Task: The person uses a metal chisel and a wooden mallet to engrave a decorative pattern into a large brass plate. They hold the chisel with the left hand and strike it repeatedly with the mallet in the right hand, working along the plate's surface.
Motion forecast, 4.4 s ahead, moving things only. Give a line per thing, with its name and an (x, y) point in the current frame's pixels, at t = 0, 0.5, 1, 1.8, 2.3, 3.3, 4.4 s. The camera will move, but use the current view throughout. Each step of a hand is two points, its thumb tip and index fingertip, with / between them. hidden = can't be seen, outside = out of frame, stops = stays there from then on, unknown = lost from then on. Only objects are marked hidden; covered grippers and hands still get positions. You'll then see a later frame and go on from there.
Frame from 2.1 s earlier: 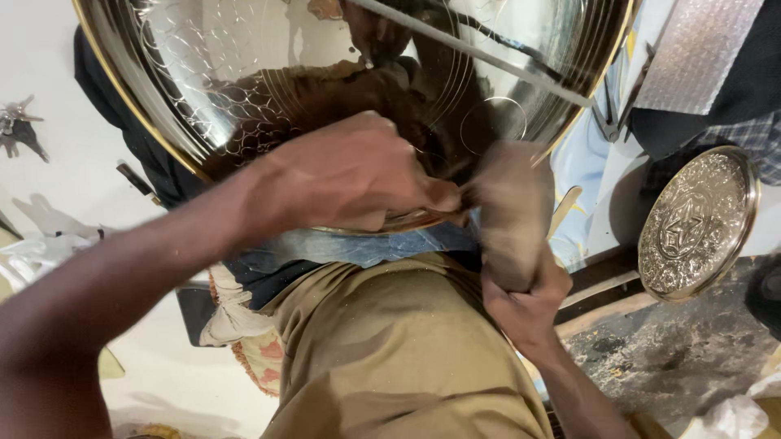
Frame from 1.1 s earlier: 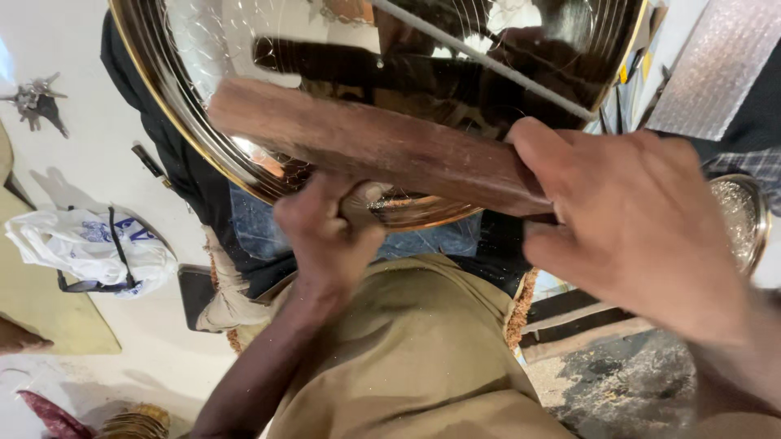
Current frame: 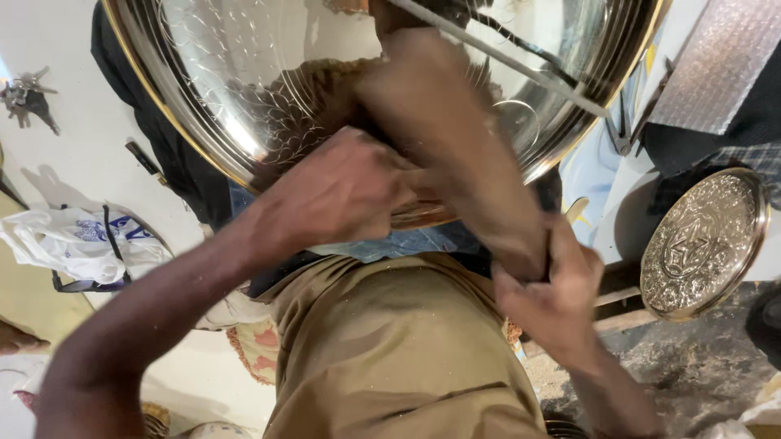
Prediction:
long wooden mallet stick: (464, 156) (492, 246) (535, 236) (313, 128) (263, 98) (523, 126) (487, 145)
small metal chisel: hidden (430, 220) (441, 206) (368, 201) (364, 188) (410, 196) (410, 166)
left hand: (406, 188)/(424, 191) (409, 204)/(471, 230) (397, 185)/(449, 188) (357, 201)/(362, 178) (352, 195)/(356, 185) (359, 208)/(416, 176) (394, 168)/(425, 145)
right hand: (492, 259)/(511, 232) (491, 282)/(509, 266) (495, 271)/(510, 255) (495, 208)/(496, 136) (519, 208)/(527, 166) (503, 247)/(529, 205) (486, 253)/(511, 231)

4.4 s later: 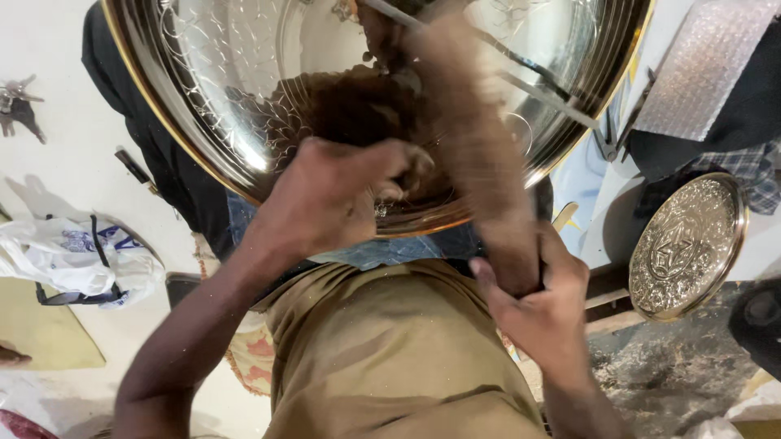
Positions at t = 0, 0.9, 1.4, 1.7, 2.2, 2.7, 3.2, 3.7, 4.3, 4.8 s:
long wooden mallet stick: (480, 152) (508, 141) (605, 141) (501, 132) (573, 110) (471, 109) (551, 187) (524, 172) (527, 179) (538, 116)
small metal chisel: (405, 173) (420, 140) (446, 144) (444, 144) (441, 144) (450, 164) (457, 182) (455, 188) (452, 172) (423, 152)
left hand: (389, 176)/(419, 153) (375, 159)/(427, 106) (394, 133)/(462, 124) (391, 148)/(467, 127) (392, 149)/(445, 119) (379, 166)/(428, 130) (420, 164)/(473, 158) (403, 158)/(483, 167) (399, 145)/(478, 158) (375, 154)/(429, 134)
right hand: (480, 259)/(504, 236) (446, 265)/(475, 242) (484, 263)/(522, 234) (510, 254)/(540, 234) (527, 216)/(559, 187) (527, 231)/(553, 184) (496, 246)/(518, 236) (474, 267)/(498, 256) (494, 252)/(518, 240) (522, 230)/(548, 197)

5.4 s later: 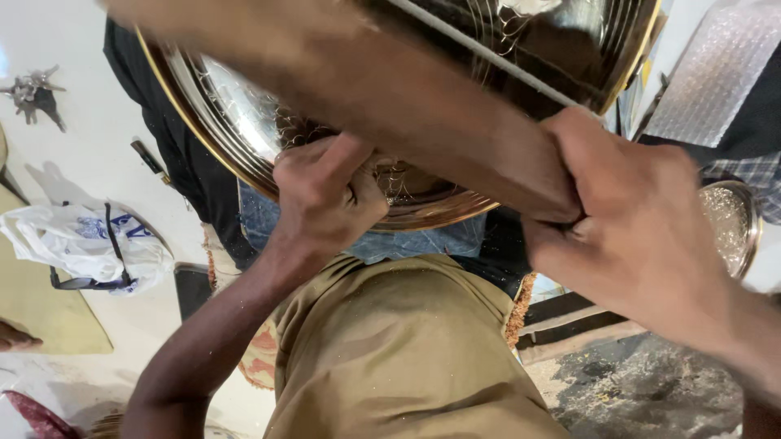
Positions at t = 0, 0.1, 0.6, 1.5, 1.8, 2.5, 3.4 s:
long wooden mallet stick: (366, 91) (383, 128) (542, 130) (503, 140) (492, 131) (480, 130) (687, 171)
small metal chisel: (434, 151) (435, 151) (438, 152) (429, 137) (426, 133) hidden (451, 165)
left hand: (363, 166)/(382, 138) (361, 171)/(378, 145) (384, 145)/(436, 139) (391, 136)/(466, 146) (380, 138)/(450, 118) (398, 164)/(454, 142) (399, 147)/(463, 141)
right hand: (555, 221)/(574, 188) (547, 222)/(563, 189) (510, 231)/(536, 200) (488, 251)/(512, 224) (505, 253)/(532, 225) (513, 237)/(544, 216) (514, 245)/(539, 228)

